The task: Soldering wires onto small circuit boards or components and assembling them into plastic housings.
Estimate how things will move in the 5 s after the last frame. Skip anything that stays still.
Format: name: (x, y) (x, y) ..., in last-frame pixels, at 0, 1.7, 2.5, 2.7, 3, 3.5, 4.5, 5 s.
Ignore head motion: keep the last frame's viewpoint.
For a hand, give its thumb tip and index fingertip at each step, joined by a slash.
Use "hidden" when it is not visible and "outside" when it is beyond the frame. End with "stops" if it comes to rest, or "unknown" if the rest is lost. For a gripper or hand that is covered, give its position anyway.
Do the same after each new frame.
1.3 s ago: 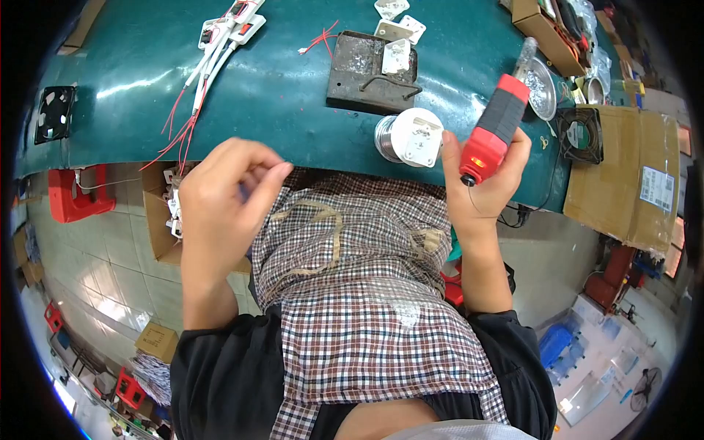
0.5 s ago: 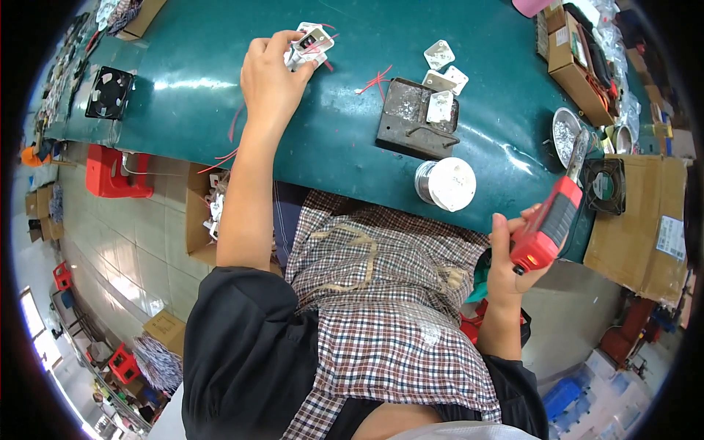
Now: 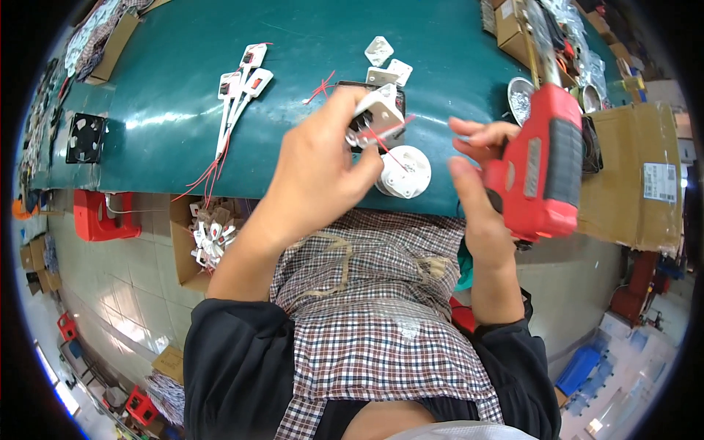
red soldering gun: (544, 154) (518, 268) (503, 265) (503, 265) (510, 269) (502, 269) (455, 175) (460, 159)
white switch housing with red wires: (376, 119) (379, 182) (379, 177) (379, 176) (379, 175) (380, 176) (390, 171) (390, 165)
left hand: (368, 146)/(373, 107) (394, 178)/(385, 165) (398, 173)/(386, 163) (398, 172)/(386, 163) (398, 172)/(387, 162) (399, 174)/(388, 163) (381, 171)/(371, 160) (374, 170)/(399, 146)
right hand: (451, 157)/(476, 130) (473, 284)/(484, 268) (463, 282)/(471, 265) (462, 280)/(472, 266) (467, 283)/(476, 268) (464, 280)/(474, 269) (412, 205)/(449, 172) (416, 183)/(452, 157)

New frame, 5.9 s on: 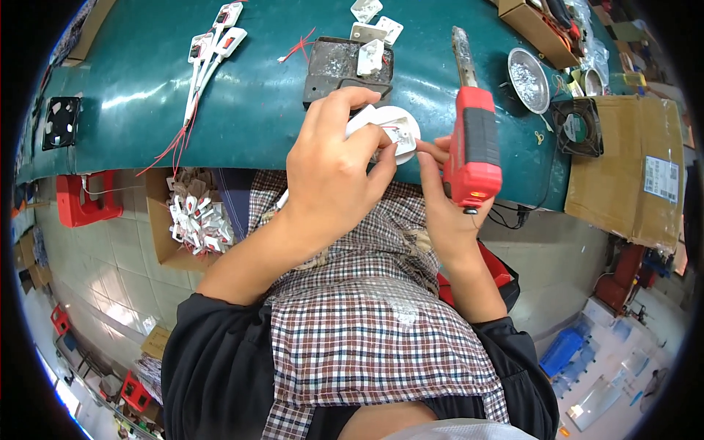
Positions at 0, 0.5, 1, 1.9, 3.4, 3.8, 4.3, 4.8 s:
red soldering gun: (474, 137) (540, 247) (526, 239) (528, 237) (400, 13) (494, 91) (430, 95) (533, 154)
white switch housing with red wires: (364, 121) (370, 125) (371, 124) (373, 123) (368, 127) (196, 181) hidden hidden
white switch housing with red wires: (230, 42) (230, 42) (230, 42) (230, 42) (230, 42) (230, 42) (230, 42) (185, 15)
white square plate with circuit board: (399, 135) (399, 135) (399, 135) (399, 135) (401, 138) (210, 176) hidden hidden
white square plate with circuit board: (371, 57) (371, 57) (371, 57) (371, 57) (373, 52) (417, 127) (391, 136) (395, 139)
left hand: (386, 148)/(380, 144) (389, 151)/(385, 145) (390, 151)/(388, 146) (391, 150)/(391, 141) (398, 165)/(404, 126) (212, 202)/(191, 152) (207, 115)/(200, 104) (183, 26)/(191, 24)
right hand: (417, 161)/(453, 139) (494, 258)/(503, 240) (491, 252)/(499, 241) (501, 252)/(508, 236) (378, 48)/(416, 17) (428, 122)/(465, 91) (412, 133)/(445, 94) (464, 164)/(510, 147)

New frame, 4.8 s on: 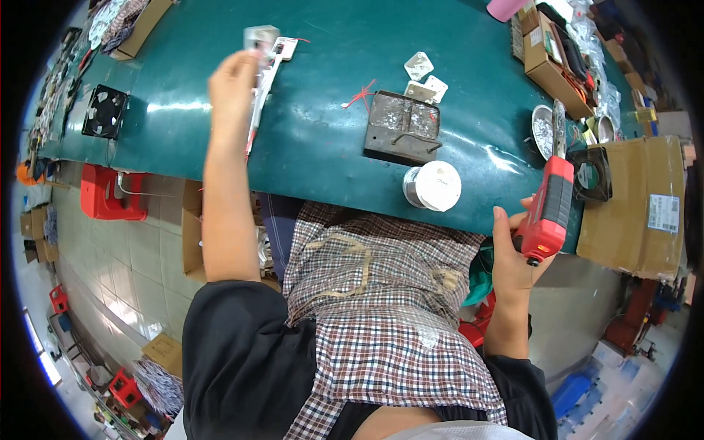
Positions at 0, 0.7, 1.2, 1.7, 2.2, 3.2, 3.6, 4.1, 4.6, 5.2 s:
red soldering gun: (549, 203) (569, 174) (513, 142) (516, 161) (561, 183) (547, 265) (517, 281) stops
white switch housing with red wires: (261, 44) (466, 146) (476, 169) (470, 183) (454, 198) (418, 189) stops
left hand: (256, 54)/(261, 52) (449, 150)/(458, 129) (435, 172)/(454, 145) (422, 187)/(431, 150) (464, 217)/(453, 190) (424, 189)/(422, 177) (423, 190)/(422, 178) (428, 183)/(423, 175) stops
right hand: (493, 211)/(531, 198) (490, 175)/(528, 156) (458, 167)/(495, 143) (456, 190)/(497, 155) (486, 208)/(514, 175) (497, 275)/(515, 245) (477, 291)/(487, 277) (476, 289)/(485, 277) stops

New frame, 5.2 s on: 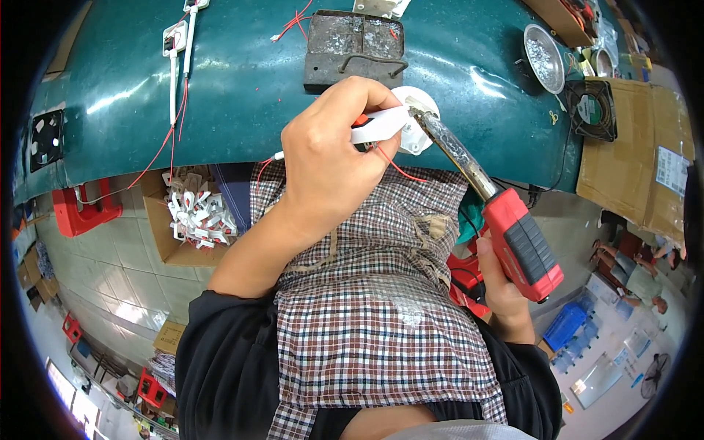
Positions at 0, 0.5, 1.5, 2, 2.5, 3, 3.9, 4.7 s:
red soldering gun: (517, 235) (542, 242) (420, 121) (485, 162) (506, 131) (484, 124) (548, 246) (541, 233)
white switch housing with red wires: (381, 125) (377, 125) (323, 81) (370, 100) (372, 100) (368, 100) (385, 111) (386, 114)
left hand: (395, 119)/(387, 106) (395, 118)/(386, 106) (351, 88)/(346, 76) (391, 113)/(386, 94) (373, 115)/(417, 88) (401, 133)/(398, 125) (405, 135)/(402, 133) (404, 139)/(407, 134)
right hand: (473, 242)/(483, 231) (485, 248)/(497, 237) (378, 165)/(451, 125) (394, 181)/(449, 146) (426, 147)/(479, 116) (441, 142)/(483, 121) (502, 259)/(511, 240) (512, 249)/(520, 236)

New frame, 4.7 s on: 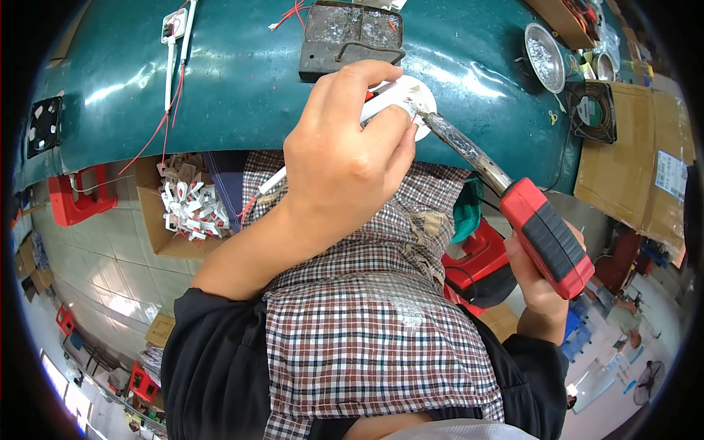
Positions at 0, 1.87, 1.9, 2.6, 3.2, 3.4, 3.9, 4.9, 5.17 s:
red soldering gun: (539, 229) (561, 89) (562, 90) (579, 118) (597, 172) (588, 162) (590, 170) (586, 188) (573, 162)
white square plate with circuit board: outside outside outside outside outside (398, 106) (397, 122) (406, 109) (406, 109)
left hand: (399, 127)/(402, 122) (398, 130)/(406, 108) (398, 132)/(409, 103) (188, 143)/(179, 108) outside (371, 95)/(437, 83) (382, 132)/(443, 113) outside (174, 22)/(164, 24)
right hand: (509, 245)/(517, 232) (500, 91)/(522, 72) (499, 91)/(521, 72) (524, 109)/(542, 95) (550, 155)/(567, 145) (544, 146)/(560, 136) (545, 154)/(562, 143) (540, 168)/(553, 160) (534, 156)/(550, 144)

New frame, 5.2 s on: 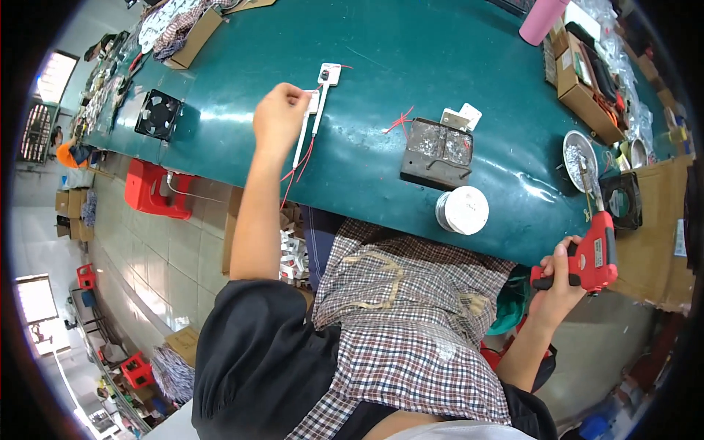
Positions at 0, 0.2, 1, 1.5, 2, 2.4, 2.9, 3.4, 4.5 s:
red soldering gun: (592, 251) (595, 258) (592, 242) (565, 224) (562, 222) (561, 222) (541, 225) (568, 300) (532, 316)
white switch housing with red wires: (310, 101) (313, 97) (432, 140) (486, 192) (485, 205) (469, 212) (437, 237) (443, 205) (453, 209)
left hand: (306, 94)/(296, 92) (328, 102)/(296, 84) (419, 160)/(427, 109) (471, 214)/(487, 161) (464, 224)/(493, 176) (468, 244)/(482, 190) (465, 243)/(457, 220) (458, 209)/(449, 194) (462, 205)/(456, 194)
right hand: (560, 248)/(575, 238) (557, 252)/(573, 242) (521, 236)/(557, 209) (496, 220)/(537, 201) (491, 220)/(532, 199) (485, 236)/(523, 205) (478, 246)/(497, 219) (520, 307)/(538, 275) (490, 322)/(500, 311)

